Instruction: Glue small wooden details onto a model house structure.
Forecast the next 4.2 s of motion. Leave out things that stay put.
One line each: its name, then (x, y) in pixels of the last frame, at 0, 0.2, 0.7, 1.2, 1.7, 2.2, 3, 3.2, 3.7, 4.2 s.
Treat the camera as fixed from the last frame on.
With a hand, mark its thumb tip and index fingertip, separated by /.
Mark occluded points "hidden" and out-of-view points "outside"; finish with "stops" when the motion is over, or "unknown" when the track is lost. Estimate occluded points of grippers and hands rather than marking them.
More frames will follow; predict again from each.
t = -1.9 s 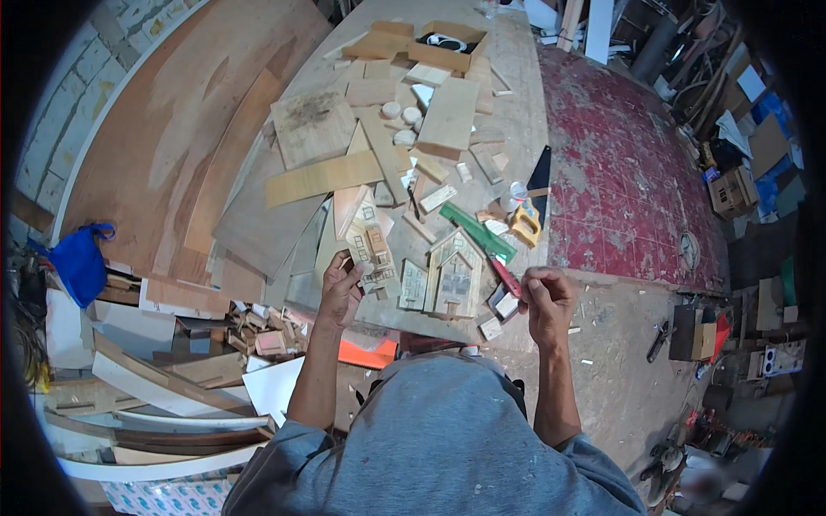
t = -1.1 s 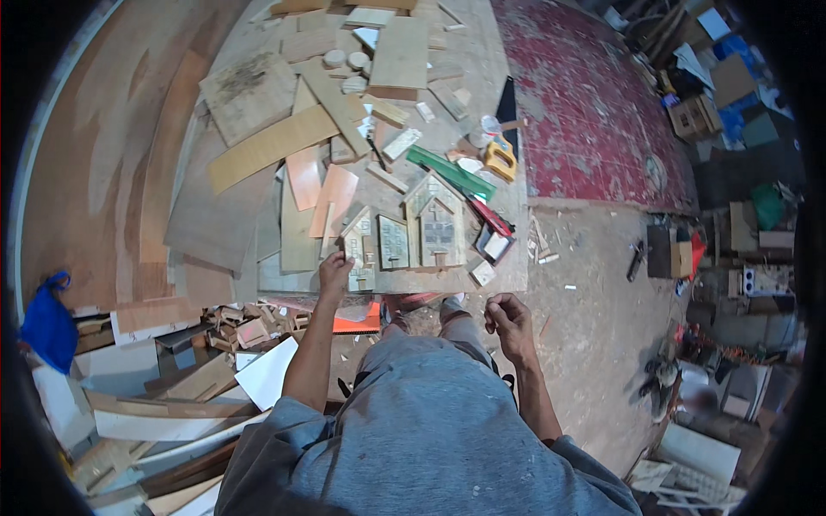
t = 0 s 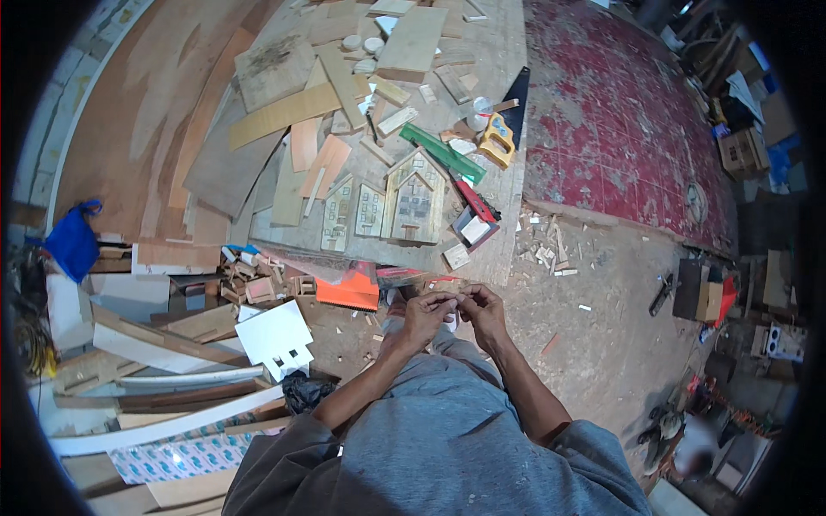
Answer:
tiny wooden trim piece: (457, 295) (455, 298) hidden hidden hidden hidden (417, 260) (425, 259) (445, 262) (463, 283)
short dark pencil: hidden hidden hidden hidden hidden (457, 207) (446, 258) (446, 260) hidden hidden
left hand: (452, 302)/(456, 296) (450, 301)/(454, 297) (389, 305)/(389, 301) (371, 301)/(370, 297) (363, 281)/(363, 280) (367, 294)/(366, 290) (413, 254)/(415, 250) (423, 257)/(425, 251) (439, 269)/(442, 260) (456, 294)/(461, 285)
right hand: (459, 296)/(459, 294) (462, 295)/(461, 294) (463, 240)/(472, 217) (472, 242)/(483, 212) (478, 232)/(506, 215) (467, 224)/(469, 220) (453, 249)/(451, 243) (450, 247)/(447, 244) (455, 259)/(450, 258) (473, 281)/(469, 272)

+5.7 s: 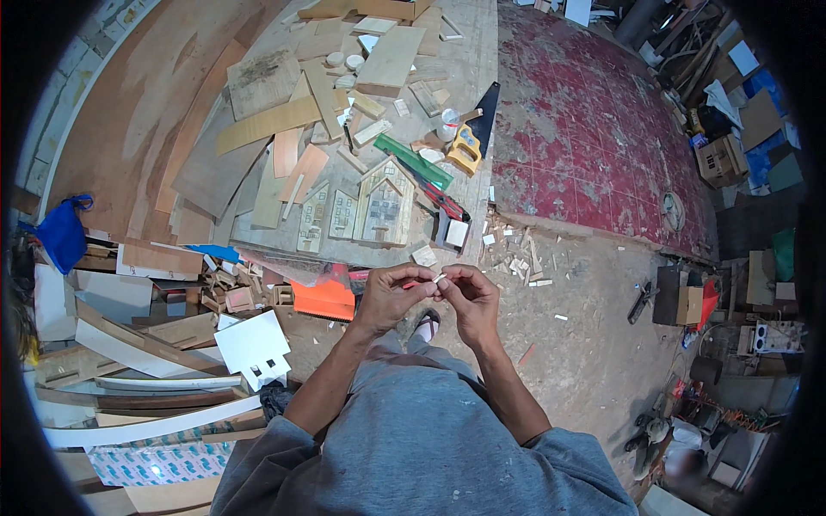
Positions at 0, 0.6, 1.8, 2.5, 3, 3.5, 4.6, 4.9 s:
narrow wooden model house facade: (312, 218) (312, 218) (312, 218) (312, 218) (312, 218) (314, 222) (338, 168) (347, 162)
tiny wooden trim piece: (438, 277) (427, 281) (420, 290) hidden hidden hidden (331, 208) (339, 210)
left hand: (431, 285)/(436, 280) (421, 290)/(424, 283) (411, 289)/(415, 283) (420, 247)/(421, 244) (424, 263)/(429, 262) (326, 252)/(301, 246) (350, 242)/(339, 223) (362, 248)/(347, 222)
right hand: (443, 282)/(443, 269) (434, 285)/(430, 279) (427, 293)/(423, 293) (447, 271)/(447, 270) (433, 261)/(431, 260) (415, 262)/(413, 262) (343, 214)/(339, 201) (354, 222)/(349, 204)

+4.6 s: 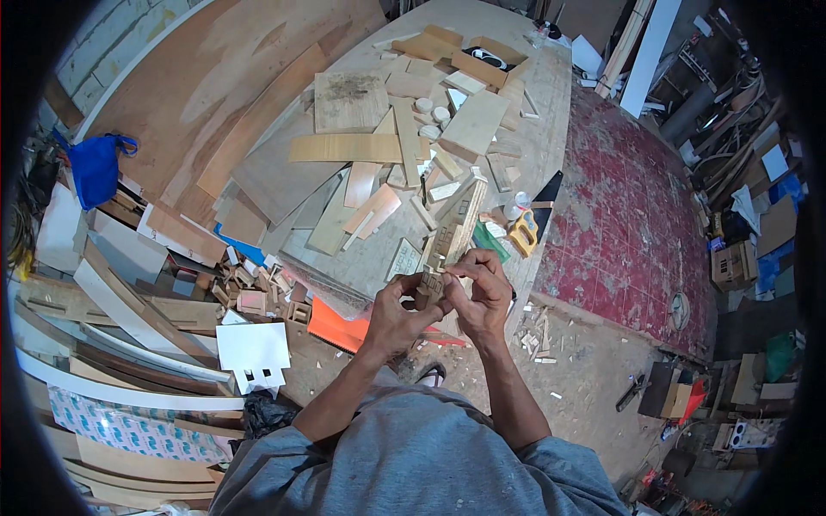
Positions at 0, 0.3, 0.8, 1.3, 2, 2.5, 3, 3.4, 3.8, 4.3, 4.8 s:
narrow wooden model house facade: (452, 236) (472, 239) (507, 247) (506, 250) (507, 249) (514, 254) (507, 259) (505, 264) (470, 263) (368, 262) (372, 263)
tiny wooden trim piece: (439, 272) (455, 280) (476, 300) (478, 297) (479, 301) (484, 311) (482, 317) (479, 318) hidden hidden hidden
left hand: (442, 305)/(429, 282) (460, 317)/(445, 286) (481, 334)/(472, 293) (484, 333)/(471, 295) (483, 334)/(471, 297) (486, 341)/(476, 298) (481, 344)/(469, 292) (476, 344)/(469, 295) (452, 332)/(439, 299) (377, 294)/(354, 282) (375, 293)/(354, 279)
right hand: (447, 281)/(450, 269) (464, 293)/(469, 279) (483, 315)/(488, 303) (485, 309)/(493, 298) (493, 311)/(499, 303) (498, 321)/(503, 315) (495, 329)/(500, 320) (491, 328)/(499, 321) (484, 321)/(491, 317) (475, 312)/(478, 306) (477, 327)/(481, 321)

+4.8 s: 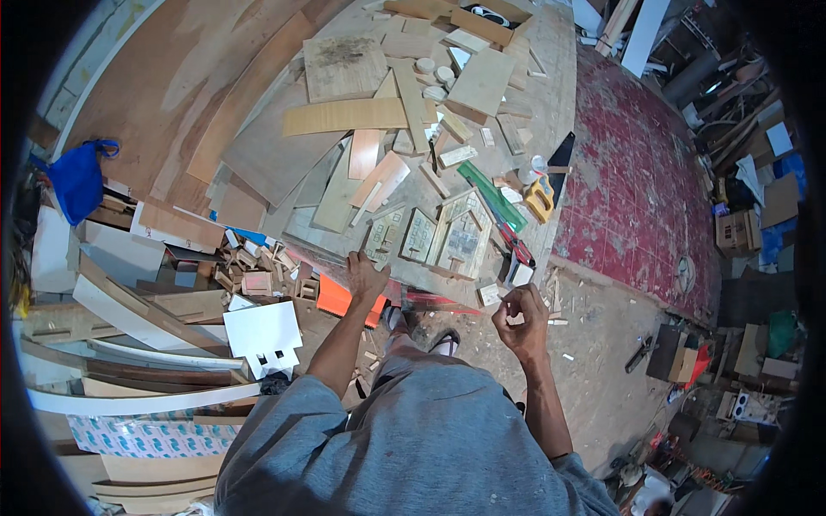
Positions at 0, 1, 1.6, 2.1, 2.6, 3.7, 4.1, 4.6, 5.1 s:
red utility knife: (514, 244) (514, 244) (514, 244) (507, 232) (517, 282) (489, 312) stops
tiny wooden trim piece: hidden (496, 307) hidden hidden hidden (480, 291) (477, 291) hidden hidden
left hand: (387, 268)/(364, 255) (491, 311)/(489, 312) (479, 306)/(475, 307) (466, 296)/(466, 299) (473, 293)/(471, 296) (478, 290)/(476, 292) (475, 291)/(474, 292) (476, 297)/(475, 298) (482, 293)/(479, 296)
right hand: (504, 305)/(509, 299) (500, 324)/(508, 316) (511, 300)/(515, 288) (509, 246)/(515, 238) (516, 292)/(515, 291) (485, 323)/(487, 321) (479, 324)/(483, 325) stops

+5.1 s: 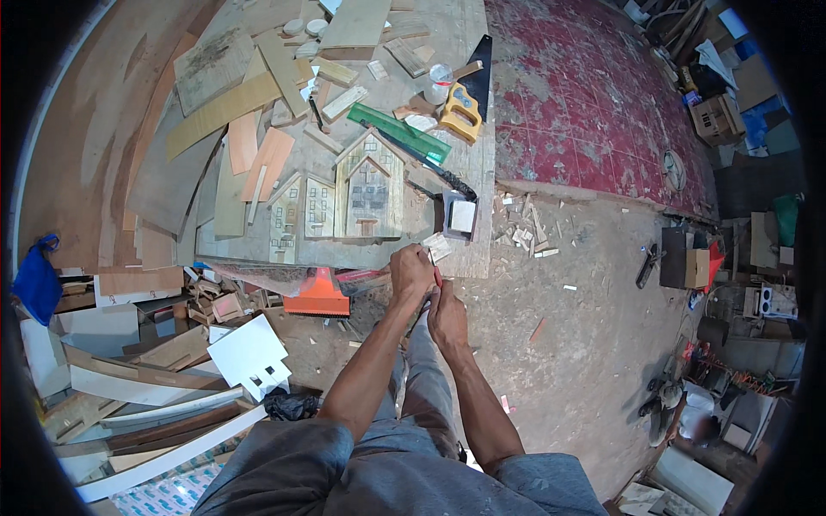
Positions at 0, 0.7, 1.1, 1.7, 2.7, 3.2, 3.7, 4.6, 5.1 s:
left hand: (423, 251)/(422, 255) (422, 252)/(422, 255) (422, 253)/(422, 253) (423, 253)/(423, 257) (426, 248)/(426, 250) (426, 247)/(427, 250) (427, 247)/(426, 251) (426, 245)/(424, 238) (426, 248)/(427, 242)

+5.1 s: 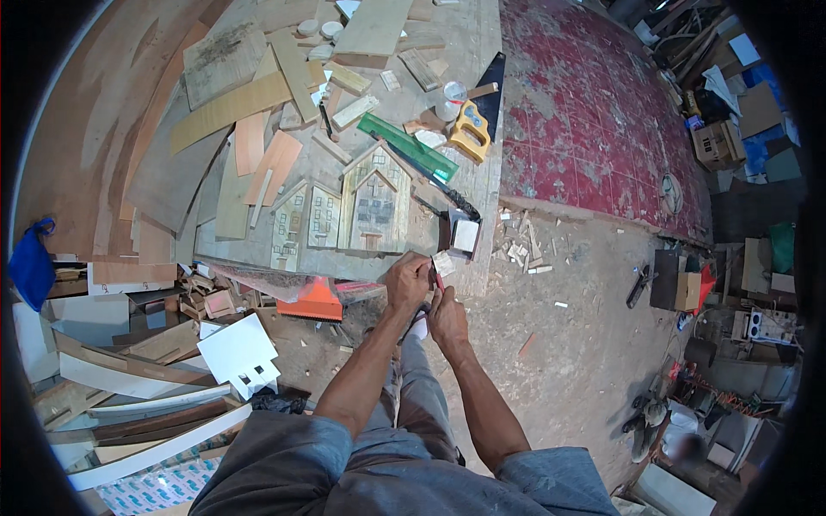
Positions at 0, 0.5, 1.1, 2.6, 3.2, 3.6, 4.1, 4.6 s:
red utility knife: (439, 281) (438, 278) (435, 277) (426, 251) (423, 271) (424, 280) (428, 286) (429, 297)
tiny wooden trim piece: (424, 261) (422, 263) (399, 275) (395, 278) (415, 286) (414, 295) (412, 308) (420, 320)
left hand: (427, 264)/(427, 258) (421, 262)/(422, 258) (400, 276)/(400, 269) (392, 281)/(393, 275) (406, 292)/(412, 281) (403, 303)/(412, 289) (409, 318)/(413, 305) (407, 331)/(417, 312)
right hand: (436, 292)/(445, 296) (439, 289)/(441, 294) (436, 287)/(430, 295) (416, 276)/(415, 269) (427, 297)/(424, 286) (429, 309)/(424, 297) (431, 322)/(423, 311) (430, 331)/(427, 316)

